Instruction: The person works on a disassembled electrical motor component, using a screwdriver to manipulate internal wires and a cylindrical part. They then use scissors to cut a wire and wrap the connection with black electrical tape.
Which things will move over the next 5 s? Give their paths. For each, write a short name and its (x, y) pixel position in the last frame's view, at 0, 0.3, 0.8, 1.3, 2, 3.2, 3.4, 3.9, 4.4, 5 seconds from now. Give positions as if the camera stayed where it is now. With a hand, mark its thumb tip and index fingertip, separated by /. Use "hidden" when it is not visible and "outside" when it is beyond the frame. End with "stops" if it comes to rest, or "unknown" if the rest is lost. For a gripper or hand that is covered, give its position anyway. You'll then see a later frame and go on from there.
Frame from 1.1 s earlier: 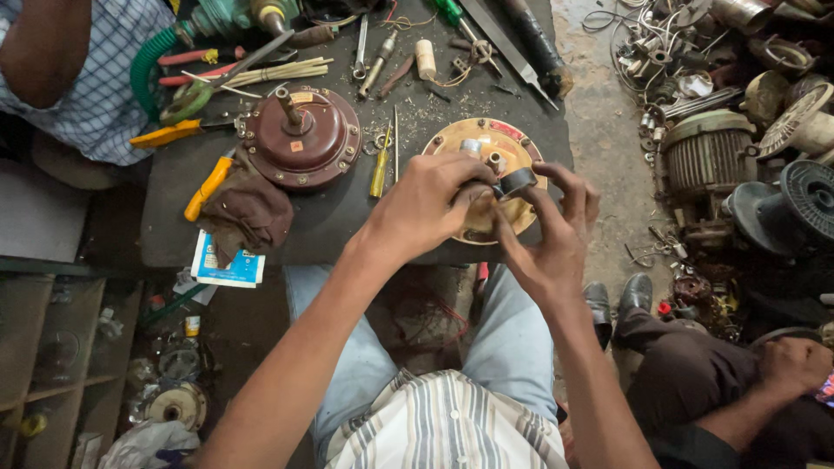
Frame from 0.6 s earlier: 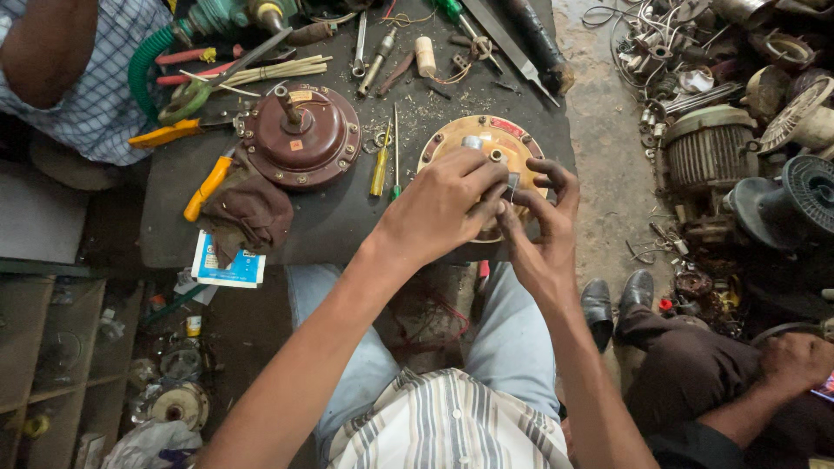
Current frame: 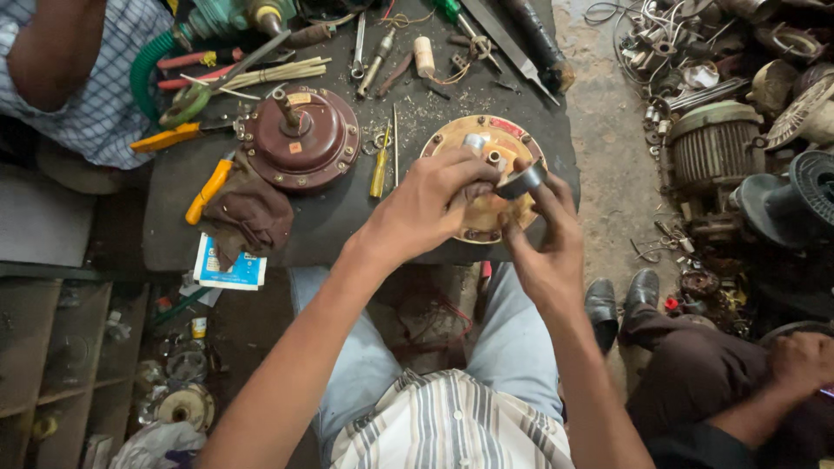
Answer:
black electrical tape roll: (521, 181) (522, 175) (509, 191) (532, 177) (512, 194) (511, 192) (509, 211) (511, 186) (511, 195) (521, 181)
left hand: (482, 193)/(494, 174) (488, 198)/(493, 179) (501, 192)/(505, 171) (484, 189)/(501, 173) (506, 188)/(506, 171) (500, 189)/(500, 168) (500, 187)/(503, 169) (493, 188)/(501, 169) (504, 191)/(504, 173) (491, 195)/(500, 175)
right hand: (509, 220)/(522, 175) (512, 205)/(523, 188) (502, 211)/(511, 200) (518, 204)/(528, 163) (507, 210)/(510, 202) (507, 204)/(508, 202) (521, 215)/(508, 213) (508, 209)/(512, 198) (508, 208)/(508, 204) (506, 210)/(520, 187)

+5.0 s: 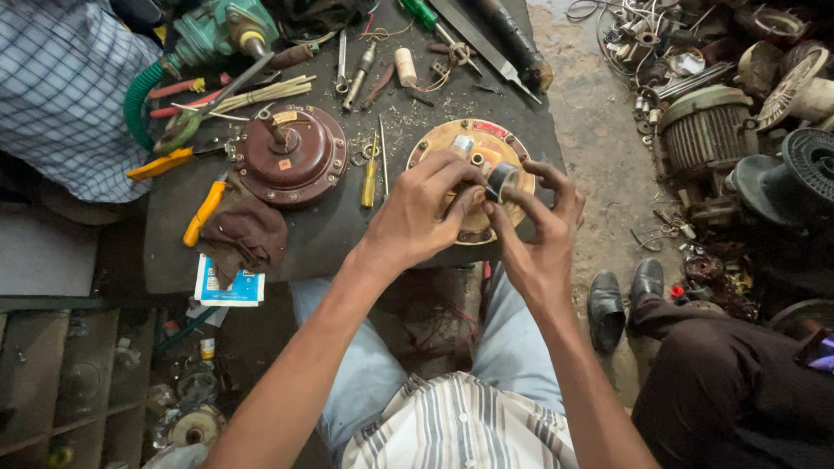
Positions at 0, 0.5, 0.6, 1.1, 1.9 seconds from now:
black electrical tape roll: (500, 181) (499, 204) (497, 206) (494, 203) (514, 193)
left hand: (471, 197)/(477, 176) (480, 199)/(495, 183) (476, 200)/(493, 187) (484, 184)/(481, 173) (487, 188)/(493, 176)
right hand: (489, 210)/(501, 187) (493, 219)/(498, 207) (494, 222)/(502, 209) (491, 222)/(496, 215) (495, 200)/(509, 197)

